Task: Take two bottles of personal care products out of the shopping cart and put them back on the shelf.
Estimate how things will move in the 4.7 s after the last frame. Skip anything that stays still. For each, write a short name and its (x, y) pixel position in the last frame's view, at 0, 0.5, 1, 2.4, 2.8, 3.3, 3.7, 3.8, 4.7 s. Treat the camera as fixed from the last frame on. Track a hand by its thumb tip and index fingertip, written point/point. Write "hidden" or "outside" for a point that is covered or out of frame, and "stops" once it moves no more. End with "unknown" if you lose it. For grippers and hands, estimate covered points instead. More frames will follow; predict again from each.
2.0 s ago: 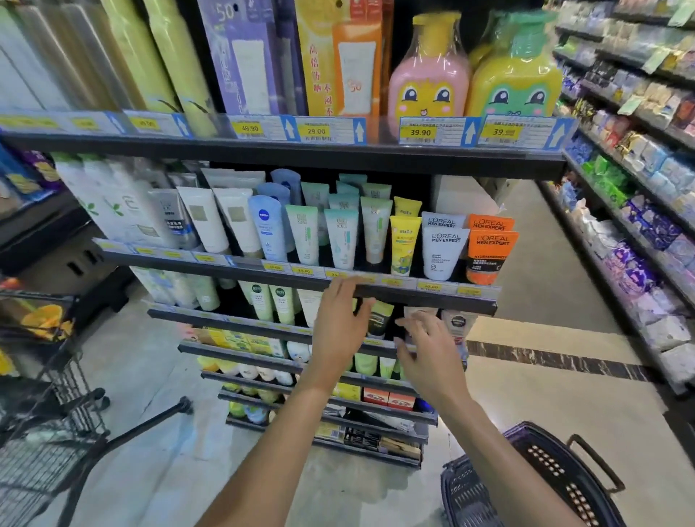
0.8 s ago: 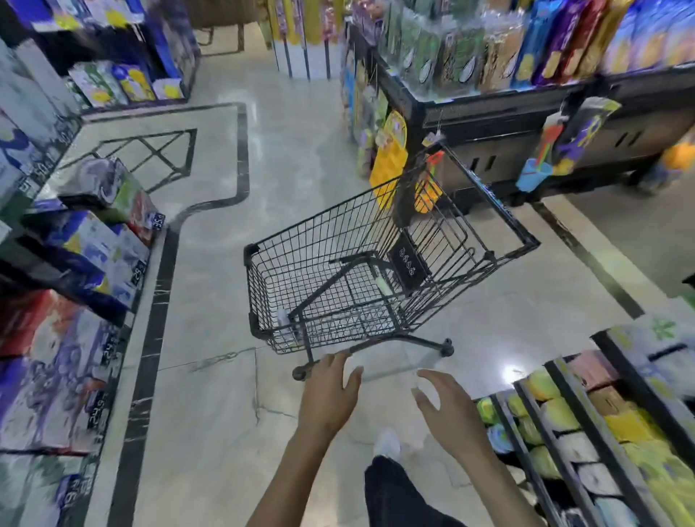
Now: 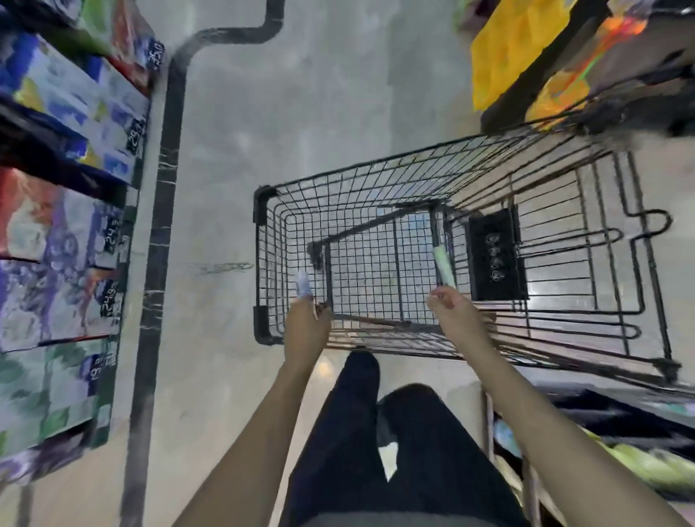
pale blue-white tube with green top: (303, 285) (303, 285) (309, 278) (372, 254) (394, 239) (487, 221) (592, 398) (624, 486) outside
light green tube with round dark green logo: (444, 267) (444, 267) (444, 267) (433, 262) (458, 232) (598, 273) outside outside outside
left hand: (330, 309)/(310, 293) (319, 288)/(301, 286) (325, 283)/(307, 276) (369, 264)/(364, 251) (384, 243)/(382, 236) (487, 266)/(480, 229) (561, 461)/(596, 402) outside/(636, 495) outside
right hand: (429, 297)/(427, 295) (400, 286)/(398, 286) (419, 267)/(414, 278) (427, 262)/(427, 263) (445, 239)/(456, 228) (565, 284)/(591, 263) (606, 506)/(639, 500) outside outside

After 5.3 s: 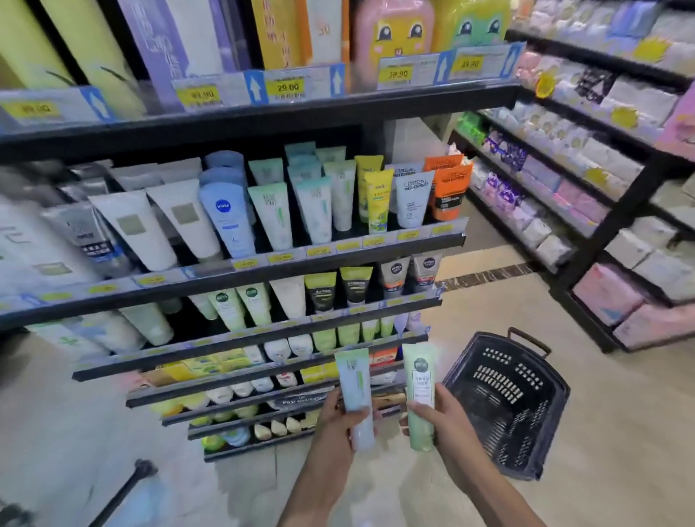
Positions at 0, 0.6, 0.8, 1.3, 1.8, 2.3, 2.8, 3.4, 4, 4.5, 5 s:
pale blue-white tube with green top: (356, 396) (295, 392) (277, 382) (340, 236) (348, 188) (350, 187) (350, 200) (348, 200) (356, 215) stops
light green tube with round dark green logo: (420, 396) (362, 364) (349, 354) (377, 322) (416, 324) (426, 329) (429, 335) (430, 345) (372, 350) (244, 373) (190, 336)
left hand: (371, 417)/(362, 387) (330, 405)/(301, 387) (312, 387)/(281, 372) (357, 256)/(334, 236) (371, 206)/(340, 194) (372, 205)/(340, 194) (369, 216)/(336, 205) (370, 222)/(335, 211) (297, 308)/(277, 300) (171, 383)/(159, 372) (152, 360)/(145, 352)
right hand: (406, 406)/(411, 385) (354, 380)/(352, 358) (340, 370)/(338, 350) (366, 333)/(366, 318) (405, 333)/(406, 311) (415, 339)/(415, 321) (419, 344)/(417, 326) (419, 355)/(420, 336) (363, 366)/(362, 342) (234, 389)/(243, 367) (179, 350)/(194, 336)

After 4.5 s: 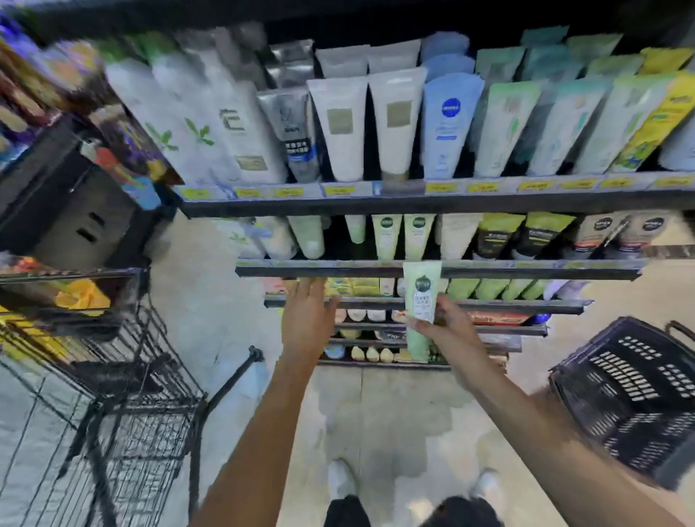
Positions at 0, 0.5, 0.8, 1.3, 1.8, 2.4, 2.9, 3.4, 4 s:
light green tube with round dark green logo: (420, 309) (356, 257) (348, 234) stops
left hand: (333, 299)/(321, 286) (306, 272)/(300, 263) (306, 270)/(301, 264) (307, 271)/(301, 265) (312, 259)/(297, 250) (319, 247)/(296, 247) (317, 257)/(295, 252) (387, 260)/(372, 243) (390, 248)/(375, 246)
right hand: (406, 322)/(415, 301) (343, 269)/(357, 257) (335, 245)/(349, 235) (342, 245)/(355, 241) (341, 244)/(366, 234) (340, 245)/(356, 246) (353, 259)/(374, 245) (410, 249)/(432, 241) (407, 247)/(419, 246)

